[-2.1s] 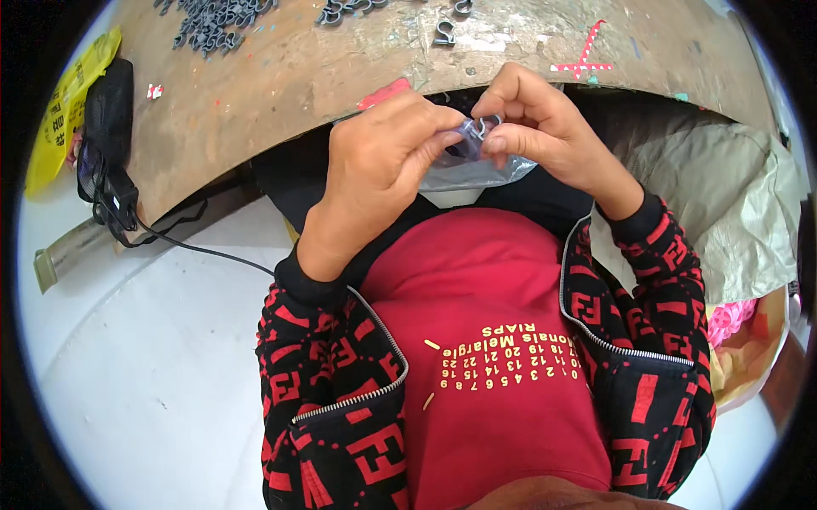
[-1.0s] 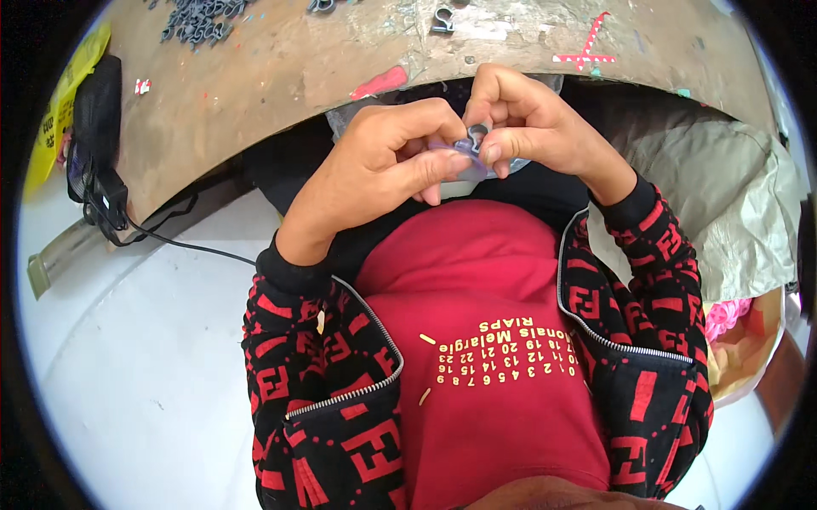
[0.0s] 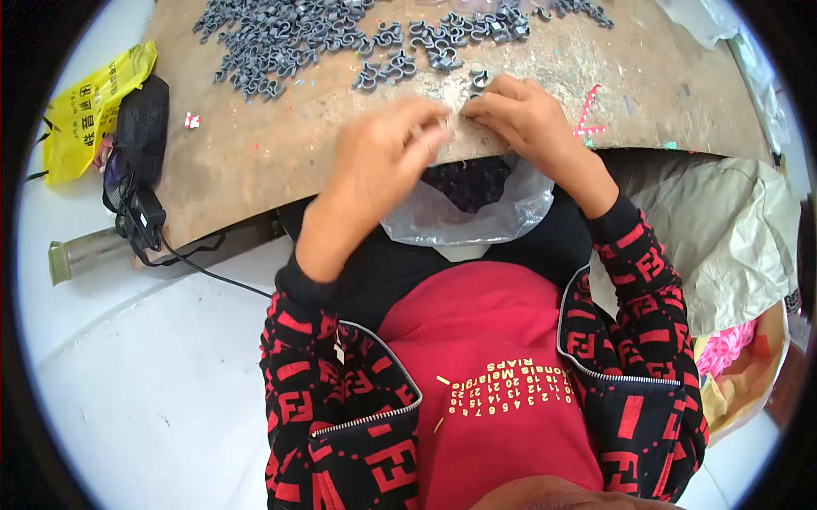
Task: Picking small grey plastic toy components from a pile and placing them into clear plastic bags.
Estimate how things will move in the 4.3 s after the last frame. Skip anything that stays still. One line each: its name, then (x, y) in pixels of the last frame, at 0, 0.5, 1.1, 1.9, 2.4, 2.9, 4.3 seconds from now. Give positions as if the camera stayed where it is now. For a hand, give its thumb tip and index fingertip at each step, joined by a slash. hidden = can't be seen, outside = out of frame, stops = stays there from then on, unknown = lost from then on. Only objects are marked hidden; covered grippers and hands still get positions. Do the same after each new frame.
grey plastic clip: hidden hidden (490, 112) (504, 114) (515, 116) (504, 137) (518, 152)
translucent purple suction cup: hidden hidden hidden hidden (444, 104) (491, 142) (501, 166)
left hand: (445, 140)/(441, 123) outside outside outside (445, 107)/(430, 100) (501, 166)/(490, 149) (496, 161)/(507, 158)
right hand: (482, 120)/(473, 109) (480, 125)/(474, 111) (472, 118)/(478, 101) (487, 100)/(491, 91) (528, 112)/(520, 96) (519, 153)/(516, 134) (533, 163)/(528, 140)

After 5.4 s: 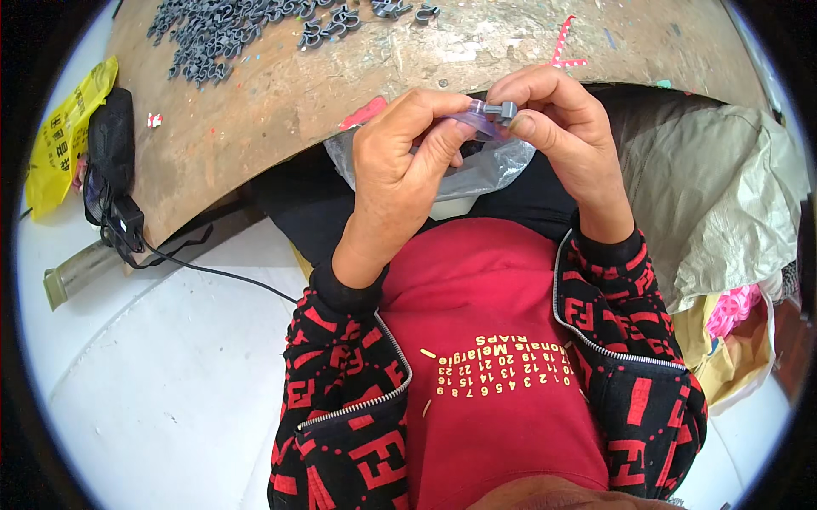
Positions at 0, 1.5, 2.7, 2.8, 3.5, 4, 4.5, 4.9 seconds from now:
grey plastic clip: (503, 111) (473, 115) (468, 126) (464, 127) (447, 127) (454, 135) (462, 119) hidden
translucent purple suction cup: (475, 122) (452, 124) (454, 136) (446, 136) (427, 122) (445, 144) (456, 134) (430, 139)
left hand: (466, 123)/(467, 110) (447, 125)/(450, 121) (437, 135)/(440, 121) (436, 136)/(439, 123) (423, 126)/(428, 115) (432, 141)/(437, 129) (437, 133)/(444, 118) (425, 136)/(431, 129)
right hand: (519, 123)/(504, 101) (495, 122)/(482, 96) (484, 111)/(466, 119) (476, 117)/(466, 115) (458, 135)/(469, 115) (469, 147)/(475, 123) (469, 118)/(472, 112) (469, 98)/(470, 81)

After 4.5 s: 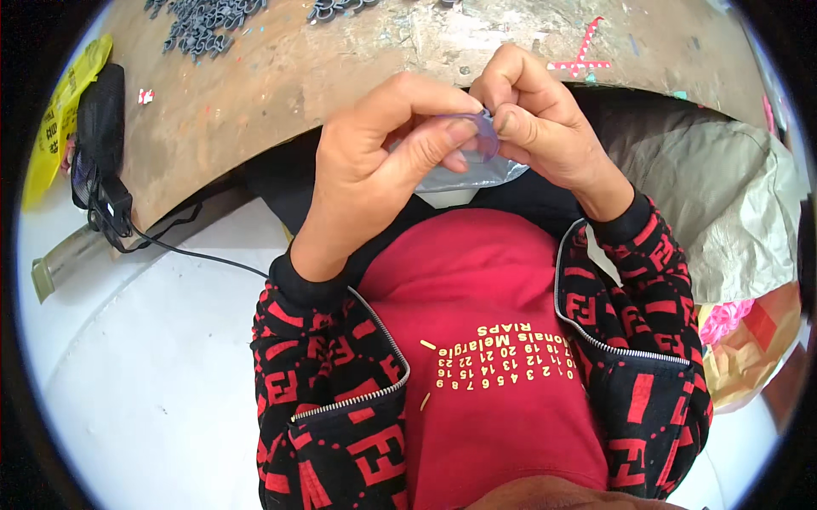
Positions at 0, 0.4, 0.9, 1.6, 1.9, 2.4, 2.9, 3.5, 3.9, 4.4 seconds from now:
translucent purple suction cup: (480, 131) (443, 131) hidden hidden hidden hidden hidden hidden hidden hidden
grey plastic clip: outside outside (460, 10) (505, 38) (519, 66) (508, 65) (501, 67) (510, 81) (512, 73) (498, 93)
translucent purple suction cup: hidden hidden hidden outside (455, 58) (470, 80) (483, 93) (475, 93) (469, 89) (477, 109)
left hand: (460, 128)/(468, 113) (438, 127)/(445, 119) (373, 30)/(371, 10) (408, 11)/outside (457, 79)/(447, 62) (457, 72)/(465, 57) (462, 93)/(465, 77) (482, 95)/(492, 96) (464, 77)/(488, 91) (468, 100)/(474, 102)
right hand: (497, 116)/(496, 108) (489, 91)/(491, 74) (478, 19)/(462, 5) (524, 38)/(511, 21) (534, 75)/(529, 55) (514, 78)/(508, 44) (505, 83)/(500, 50) (519, 93)/(509, 59) (526, 90)/(510, 57) (516, 95)/(507, 68)

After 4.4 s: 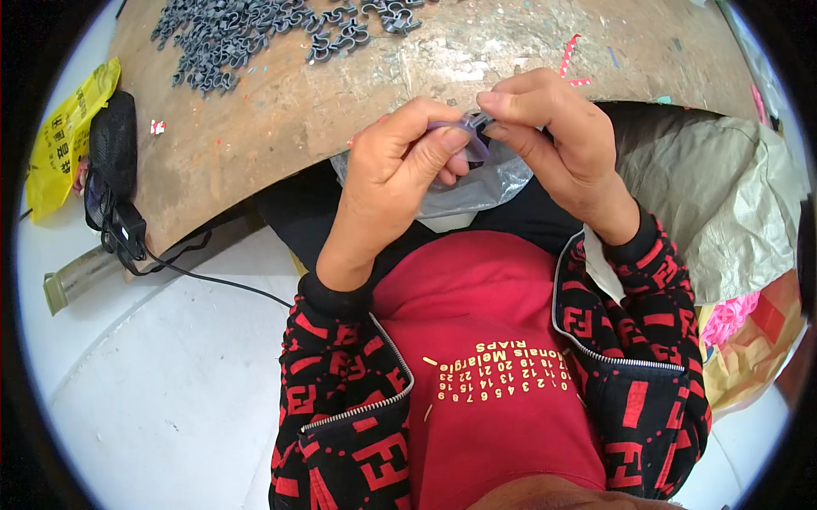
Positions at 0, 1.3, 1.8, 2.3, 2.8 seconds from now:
grey plastic clip: (479, 124) (454, 140) (463, 161) (471, 200) (476, 157)
translucent purple suction cup: (465, 136) (444, 156) (450, 171) (457, 212) (463, 165)
left hand: (456, 130)/(463, 130) (435, 148)/(432, 155) (433, 157)/(437, 160) (450, 205)/(451, 205) (451, 159)/(453, 141)
right hand: (500, 121)/(489, 97) (467, 150)/(461, 133) (479, 175)/(462, 149) (482, 210)/(479, 192) (491, 179)/(487, 141)

